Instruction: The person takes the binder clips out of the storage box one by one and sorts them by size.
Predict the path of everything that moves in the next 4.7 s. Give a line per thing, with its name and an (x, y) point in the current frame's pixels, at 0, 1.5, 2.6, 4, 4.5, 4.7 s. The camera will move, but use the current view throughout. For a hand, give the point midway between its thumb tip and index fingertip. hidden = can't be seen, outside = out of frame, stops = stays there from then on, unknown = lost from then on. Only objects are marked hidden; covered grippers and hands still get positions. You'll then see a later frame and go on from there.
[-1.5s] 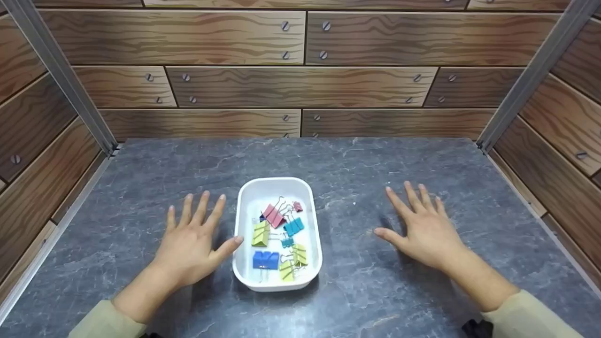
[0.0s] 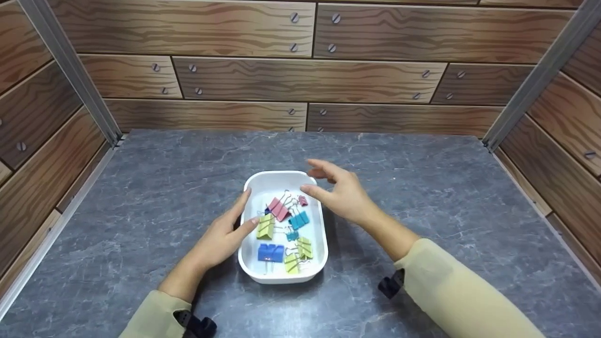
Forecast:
large pink binder clip: (278, 209) (277, 210) (286, 188) (343, 189) stops
right hand: (312, 178) (291, 198) (301, 173) (352, 171) (348, 173) (346, 174)

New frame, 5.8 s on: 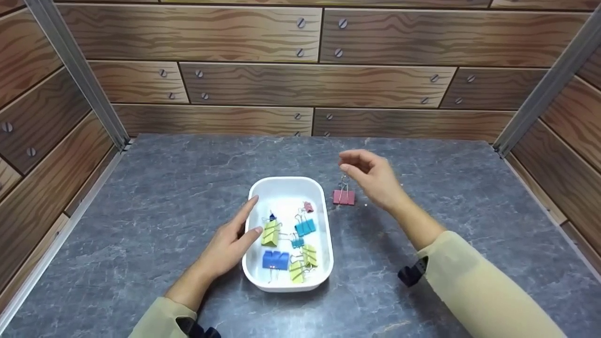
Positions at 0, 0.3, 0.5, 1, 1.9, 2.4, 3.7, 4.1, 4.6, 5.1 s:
large blue binder clip: (275, 260) (275, 260) (275, 260) (275, 260) (275, 260) (275, 260) (274, 262) (280, 261) (284, 254) (297, 239)
right hand: (347, 168) (321, 184) (307, 200) (289, 236) (281, 267) (281, 271) (282, 260) (284, 250) (287, 239) (302, 221)

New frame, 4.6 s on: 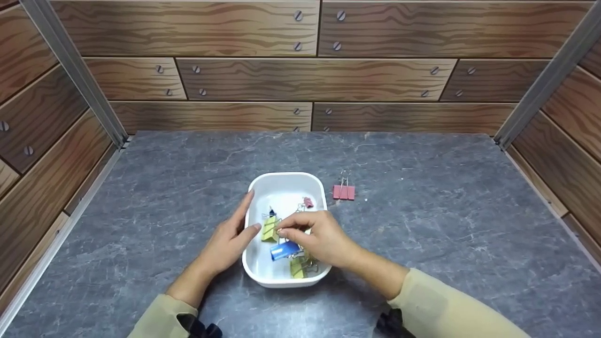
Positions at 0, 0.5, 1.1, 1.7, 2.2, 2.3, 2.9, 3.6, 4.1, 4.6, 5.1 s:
large blue binder clip: (285, 250) (298, 234) (354, 187) (377, 182) (373, 188) (371, 190) stops
right hand: (287, 235) (301, 216) (361, 170) (383, 164) (379, 171) (377, 173) (375, 177) (374, 178) (381, 174) (389, 159) (347, 169)

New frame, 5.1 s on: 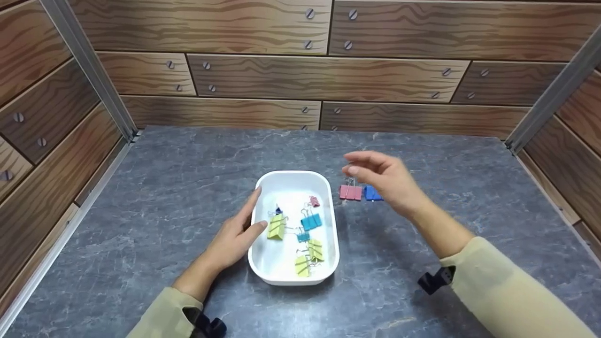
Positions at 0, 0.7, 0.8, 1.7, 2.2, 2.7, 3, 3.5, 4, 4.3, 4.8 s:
large yellow-green binder clip: (276, 227) (276, 227) (276, 227) (276, 227) (276, 227) (276, 227) (277, 228) (279, 229) (283, 223) (284, 213) (310, 194)
right hand: (355, 169) (303, 207) (299, 210) (294, 219) (293, 225) (294, 230) (294, 229) (292, 225) (294, 215) (296, 206) (319, 183)

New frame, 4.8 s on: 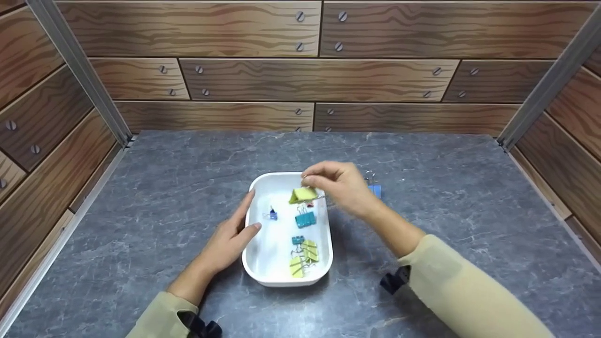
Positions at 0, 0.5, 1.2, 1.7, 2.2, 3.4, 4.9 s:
large yellow-green binder clip: (303, 195) (344, 184) (394, 185) (400, 189) (398, 193) stops
right hand: (311, 184) (353, 171) (401, 172) (405, 177) (402, 179) (401, 182) (384, 159)

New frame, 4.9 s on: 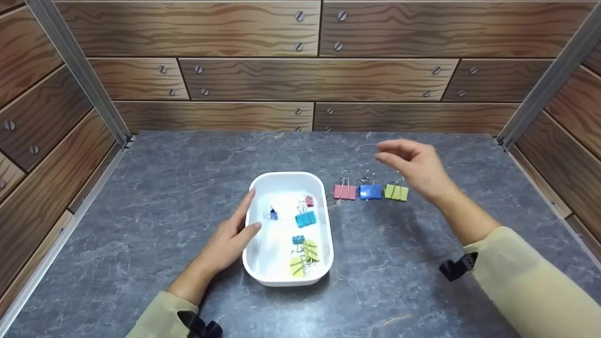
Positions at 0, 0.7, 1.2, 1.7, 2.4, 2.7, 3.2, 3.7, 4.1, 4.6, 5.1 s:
medium teal binder clip: (305, 219) (305, 219) (305, 219) (305, 219) (306, 221) (306, 223) (305, 224) (301, 221) (297, 211) (306, 188) (337, 183)
right hand: (384, 158) (320, 191) (309, 199) (307, 203) (306, 211) (307, 212) (308, 215) (306, 212) (304, 202) (316, 178) (345, 171)

